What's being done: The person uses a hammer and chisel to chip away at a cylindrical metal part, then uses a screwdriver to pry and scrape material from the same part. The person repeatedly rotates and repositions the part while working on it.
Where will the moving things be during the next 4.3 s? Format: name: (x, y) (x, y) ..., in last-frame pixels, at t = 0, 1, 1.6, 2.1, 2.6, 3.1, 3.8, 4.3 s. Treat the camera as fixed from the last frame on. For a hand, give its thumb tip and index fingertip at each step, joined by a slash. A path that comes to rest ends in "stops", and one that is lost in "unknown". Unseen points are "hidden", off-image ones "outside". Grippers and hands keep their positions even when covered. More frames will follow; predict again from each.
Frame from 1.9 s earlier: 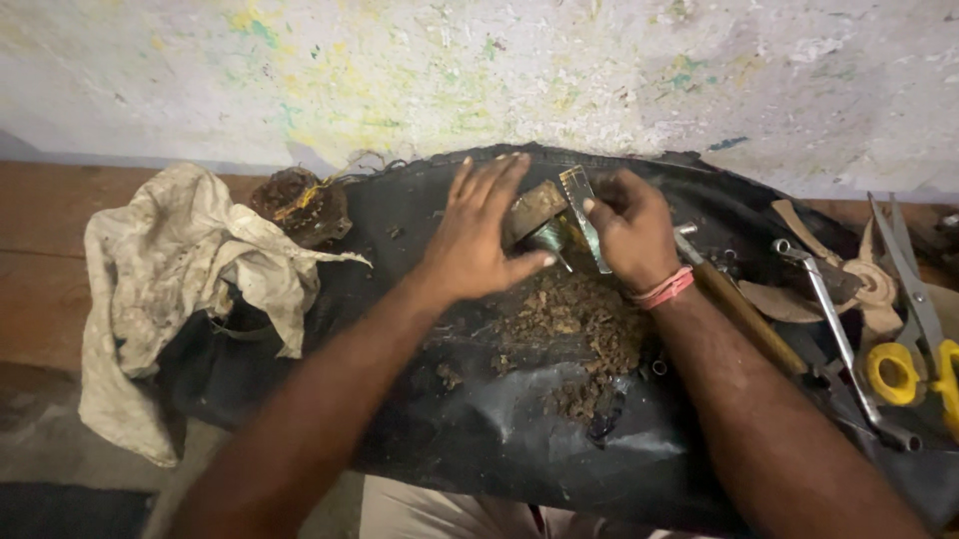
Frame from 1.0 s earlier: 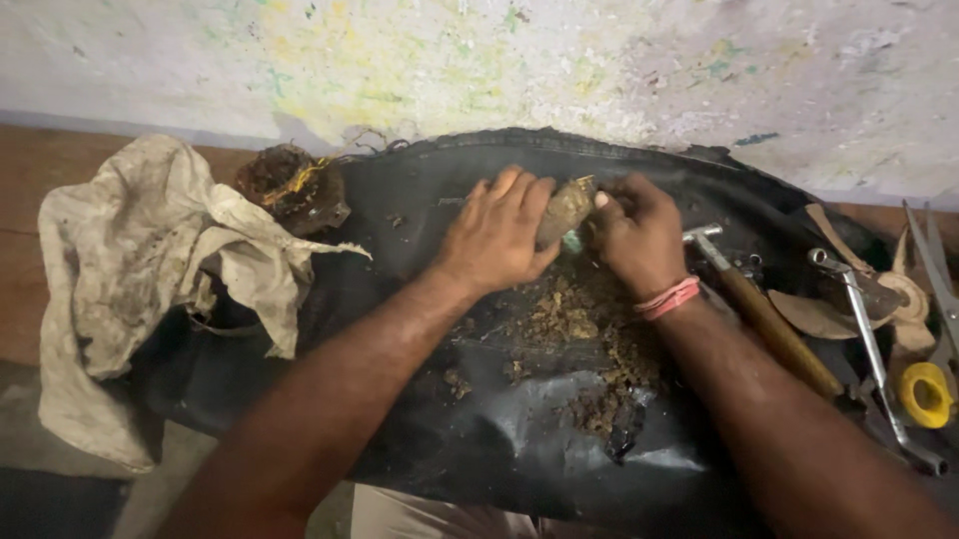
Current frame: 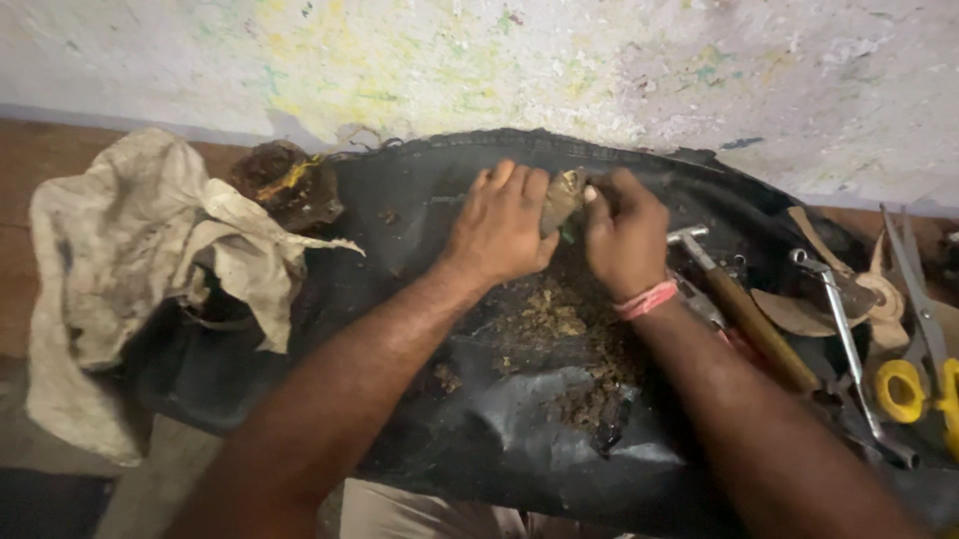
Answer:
flat metal scraper blade: (581, 196) hidden hidden (607, 188) (577, 191) (566, 201) (591, 184) (582, 191)
left hand: (553, 233)/(542, 180) (550, 256)/(569, 153) (568, 271)/(569, 150) (546, 263)/(549, 169) (564, 248)/(534, 192) (558, 239)/(529, 192) stops
right hand: (594, 191)/(595, 189) (631, 218)/(636, 192) (632, 229)/(620, 207) (617, 202)/(620, 176) (588, 193)/(582, 179) (590, 212)/(589, 185) (597, 189)/(597, 170) (595, 192)/(594, 171)

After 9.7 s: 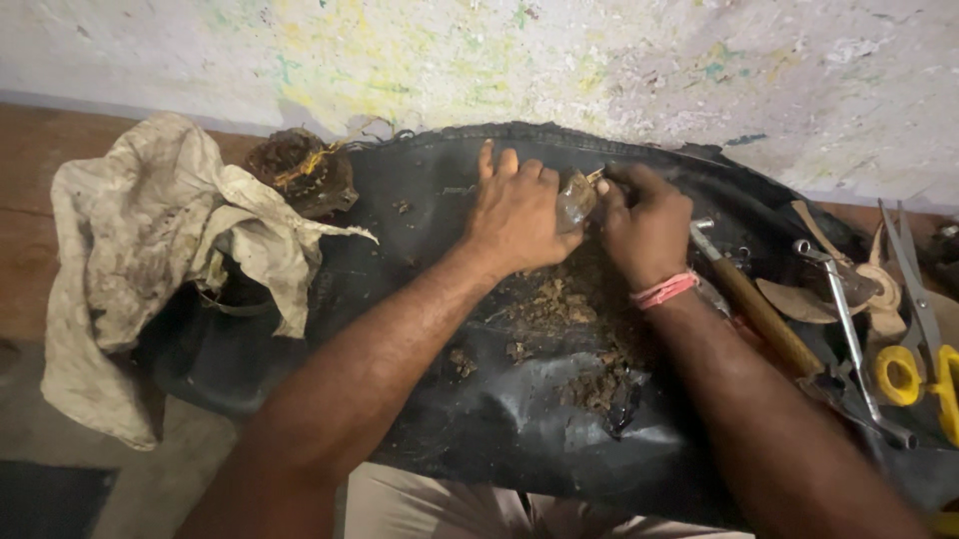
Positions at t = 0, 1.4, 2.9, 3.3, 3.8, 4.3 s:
flat metal scraper blade: (598, 180) (599, 178) (608, 268) (607, 268) (618, 247) (629, 195)
left hand: (570, 238)/(542, 182) (572, 237)/(542, 180) (593, 283)/(577, 261) (580, 279)/(575, 269) (584, 249)/(585, 219) (578, 244)/(543, 166)
right hand: (606, 181)/(610, 166) (608, 183)/(612, 166) (611, 286)/(598, 272) (621, 283)/(606, 275) (627, 266)/(618, 255) (632, 216)/(641, 161)

